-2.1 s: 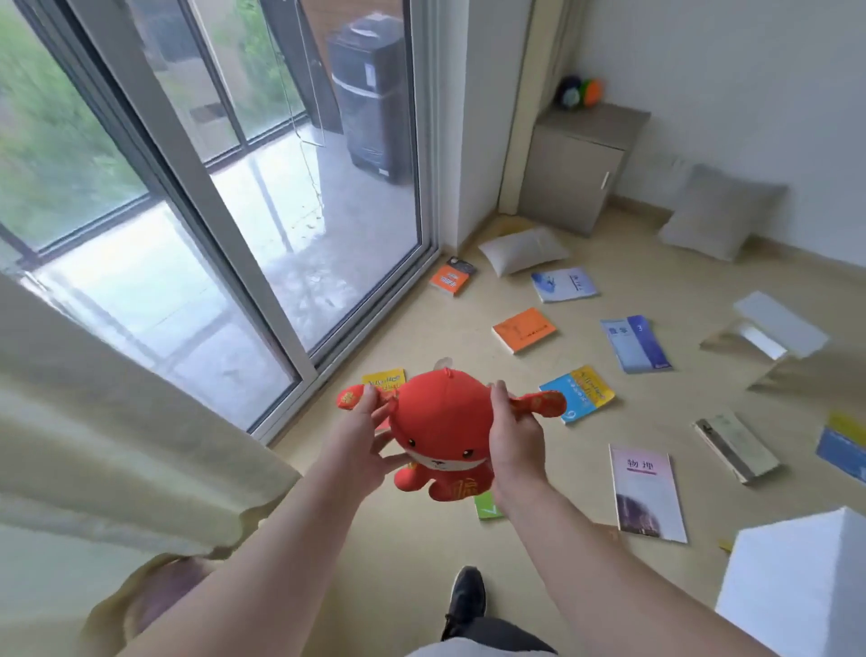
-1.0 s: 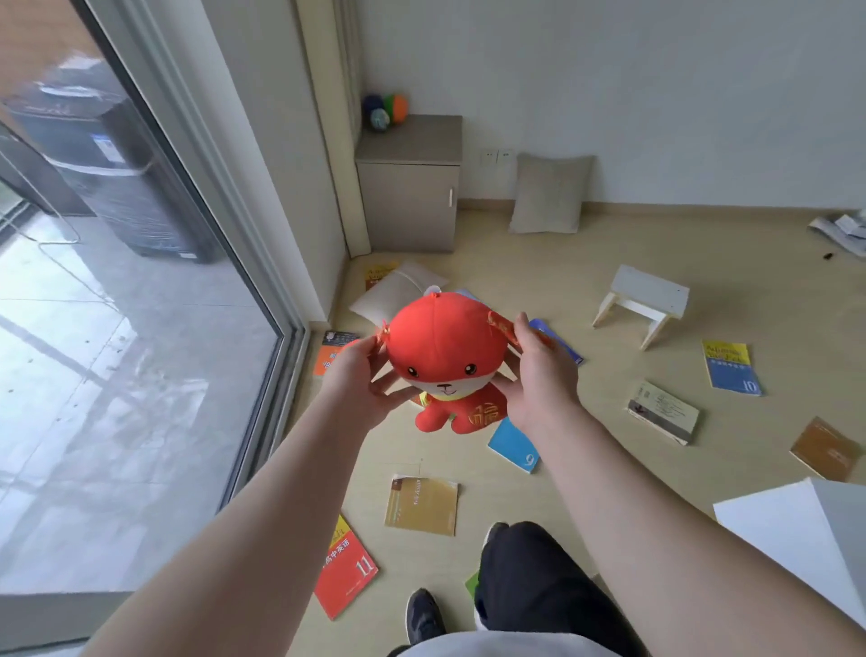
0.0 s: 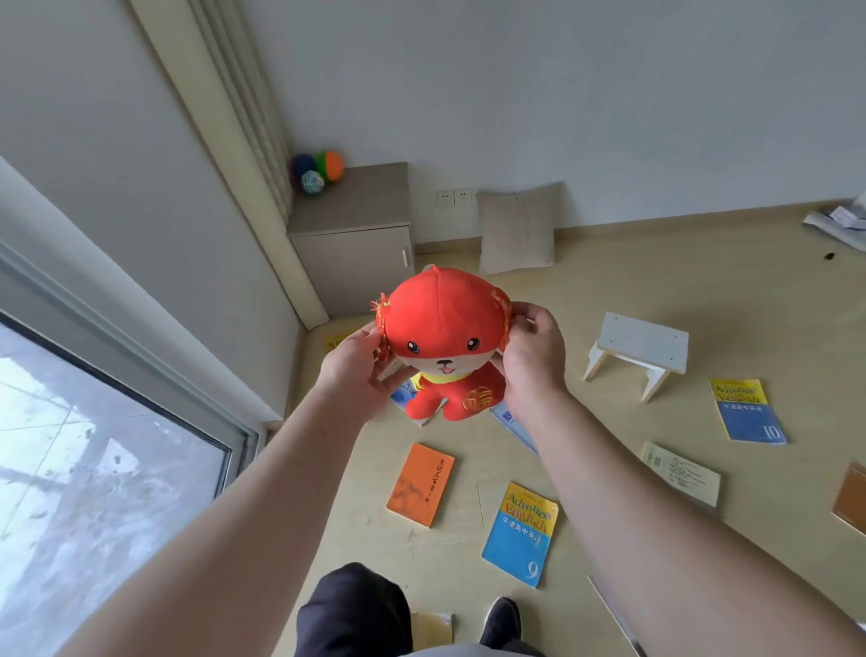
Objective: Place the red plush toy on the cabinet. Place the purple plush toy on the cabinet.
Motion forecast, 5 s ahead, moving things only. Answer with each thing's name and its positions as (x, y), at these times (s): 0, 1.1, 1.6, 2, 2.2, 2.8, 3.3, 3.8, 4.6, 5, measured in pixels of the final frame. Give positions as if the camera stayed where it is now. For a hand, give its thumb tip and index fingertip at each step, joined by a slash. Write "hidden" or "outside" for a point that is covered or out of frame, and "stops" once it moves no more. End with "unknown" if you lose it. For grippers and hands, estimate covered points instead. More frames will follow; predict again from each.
red plush toy: (444, 340) (440, 169) (442, 129) (407, 114) (389, 111) (362, 118) (361, 125) stops
left hand: (375, 337)/(392, 324) (401, 172)/(409, 160) (404, 133)/(411, 123) (376, 114)/(382, 110) (358, 90)/(361, 112) (352, 103)/(339, 122) (350, 112)/(334, 125) (348, 110)/(331, 126) (331, 121)/(326, 126) (390, 144)/(387, 147)
right hand: (518, 321)/(501, 304) (483, 157)/(471, 142) (481, 113)/(469, 105) (424, 82)/(424, 96) (400, 86)/(404, 99) (365, 103)/(372, 109) (362, 114)/(372, 120) (361, 113)/(370, 119) (326, 96)/(329, 100) (347, 118)/(349, 120)

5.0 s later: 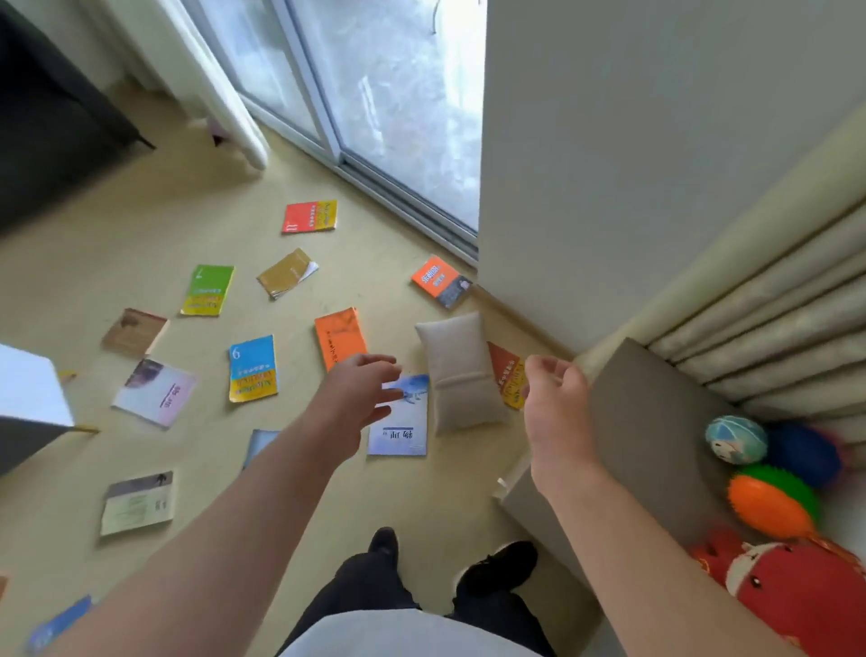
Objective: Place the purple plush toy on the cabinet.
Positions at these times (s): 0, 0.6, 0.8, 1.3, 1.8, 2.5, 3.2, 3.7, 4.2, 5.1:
left hand: (396, 371)/(399, 363) (94, 409)/(98, 400) (31, 396)/(36, 388) outside outside outside outside outside outside outside
right hand: (535, 355)/(533, 360) (196, 358)/(205, 361) (125, 352)/(123, 354) (55, 284)/(52, 285) outside outside outside outside outside outside

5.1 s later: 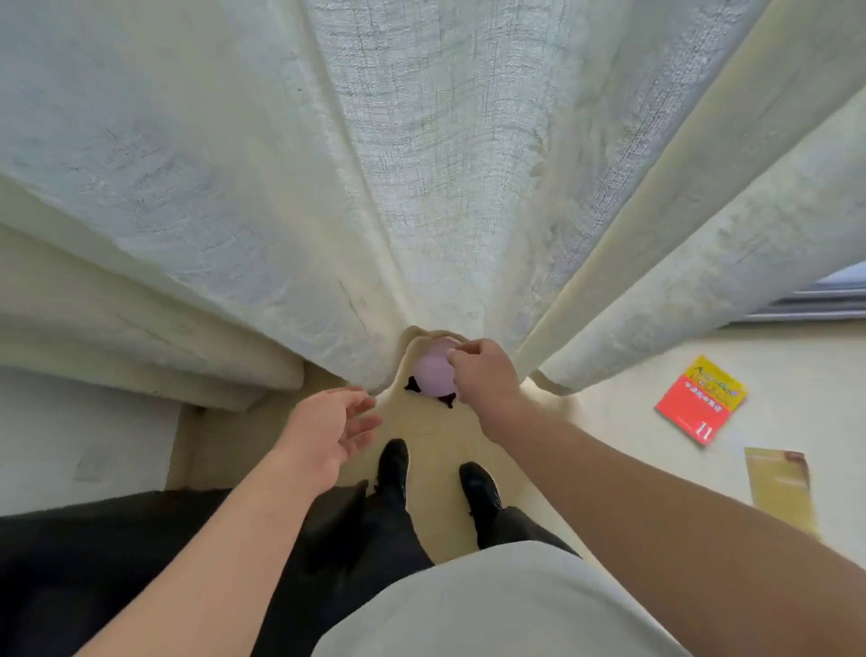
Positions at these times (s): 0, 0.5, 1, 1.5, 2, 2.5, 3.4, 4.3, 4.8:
purple plush toy: (434, 371) (434, 371) (434, 371) (439, 364) (476, 425) (717, 463) outside hidden hidden
left hand: (358, 398)/(365, 391) (412, 385)/(415, 387) (425, 400)/(423, 395) (429, 362)/(420, 363) (480, 405)/(460, 413) (766, 420)/(721, 420) outside unknown
right hand: (457, 355)/(456, 349) (476, 401)/(473, 397) (445, 418)/(452, 412) (449, 376)/(458, 377) (499, 424)/(499, 432) (800, 490)/(758, 484) outside unknown

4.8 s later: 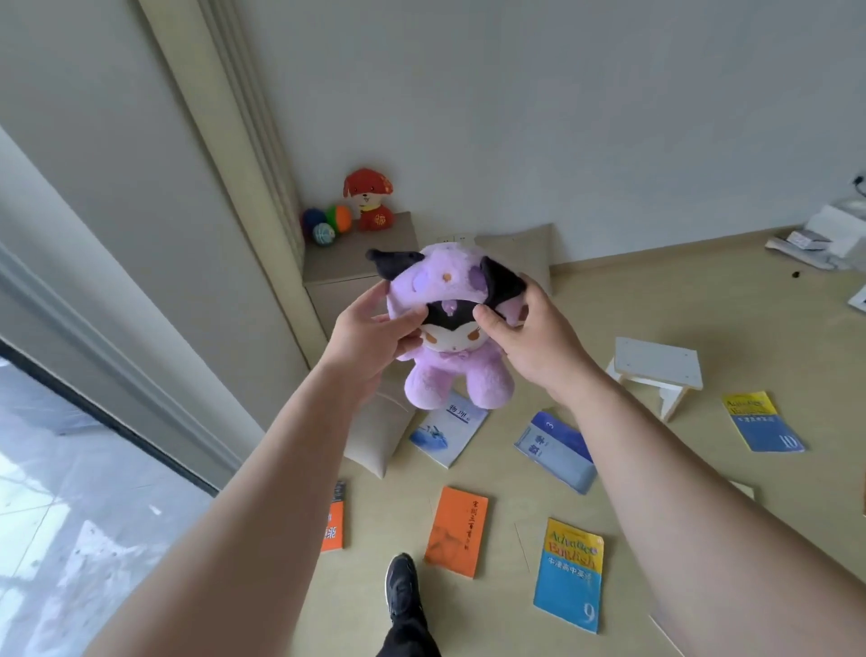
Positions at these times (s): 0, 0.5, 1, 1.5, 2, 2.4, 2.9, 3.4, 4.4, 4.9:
purple plush toy: (451, 325) (454, 223) (500, 186) (485, 172) (431, 187) (394, 206) (370, 222) (366, 226) (359, 233) (359, 233)
left hand: (427, 313)/(417, 284) (427, 184)/(423, 193) (487, 151)/(471, 155) (475, 133)/(464, 142) (420, 141)/(415, 165) (386, 158)/(377, 177) (354, 183)/(353, 189) (363, 190)/(352, 196) (420, 182)/(420, 187) (513, 203)/(510, 204)
right hand: (476, 306)/(497, 274) (462, 199)/(482, 203) (521, 139)/(527, 156) (502, 131)/(508, 140) (437, 150)/(443, 159) (394, 165)/(406, 179) (373, 191)/(380, 194) (373, 194)/(378, 201) (376, 167)/(379, 168) (445, 190)/(448, 193)

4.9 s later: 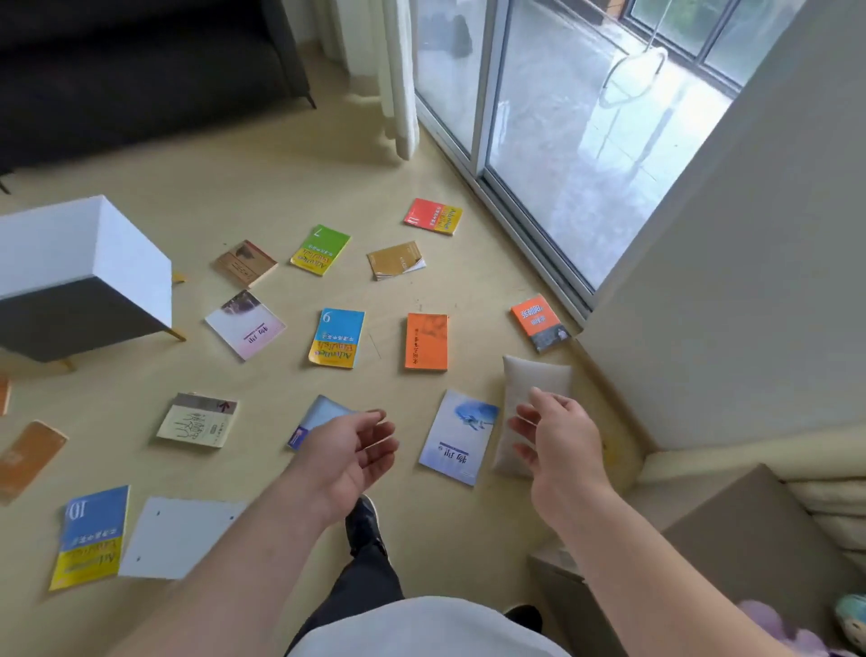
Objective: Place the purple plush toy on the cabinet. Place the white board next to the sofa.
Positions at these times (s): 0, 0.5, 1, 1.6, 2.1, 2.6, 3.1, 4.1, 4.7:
left hand: (383, 421)/(390, 419) (223, 292)/(223, 286) (181, 206)/(181, 200) (150, 123)/(151, 120) (65, 81)/(64, 77) (101, 45)/(101, 39) outside outside outside
right hand: (536, 391)/(529, 394) (344, 277)/(343, 281) (281, 179)/(280, 183) (237, 100)/(236, 100) (145, 58)/(145, 59) (170, 33)/(171, 36) outside outside outside

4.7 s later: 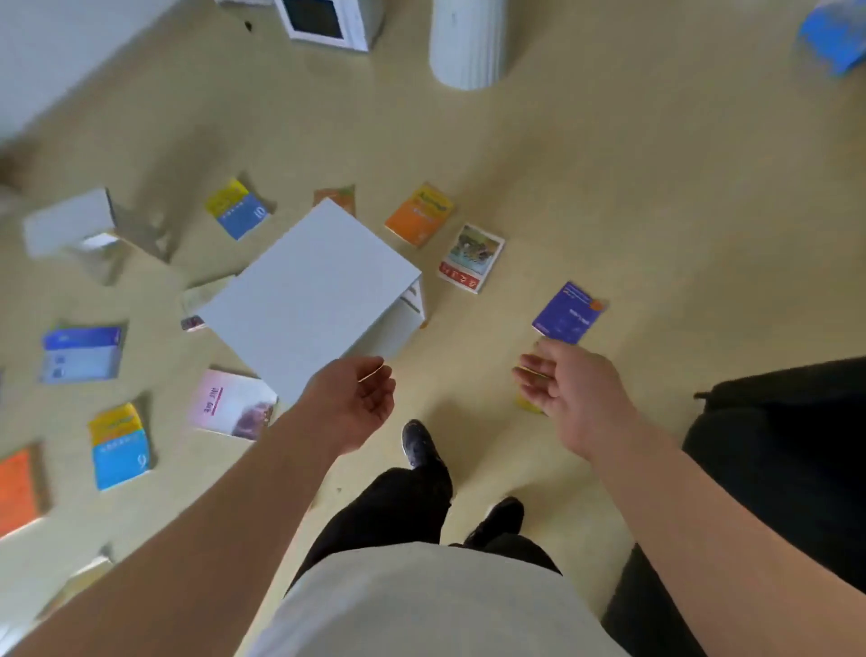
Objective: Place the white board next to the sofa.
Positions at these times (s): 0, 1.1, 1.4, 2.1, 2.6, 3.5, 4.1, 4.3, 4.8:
white board-topped side table: (314, 298) (314, 298) (314, 298) (314, 298) (319, 296) (353, 320) (341, 314) (331, 321) (307, 383)
left hand: (384, 371)/(389, 369) (243, 335)/(244, 332) (286, 305)/(287, 303) (314, 295)/(316, 289) (280, 309)/(274, 302) (243, 319)/(253, 339) (221, 337)/(235, 360) (221, 364)/(240, 385) (262, 470)/(321, 492)
right hand: (536, 350)/(527, 350) (243, 211)/(246, 217) (253, 193)/(257, 200) (276, 192)/(277, 198) (309, 187)/(305, 191) (333, 211)/(364, 232) (277, 198)/(327, 207) (240, 191)/(280, 181) (114, 301)/(155, 273)

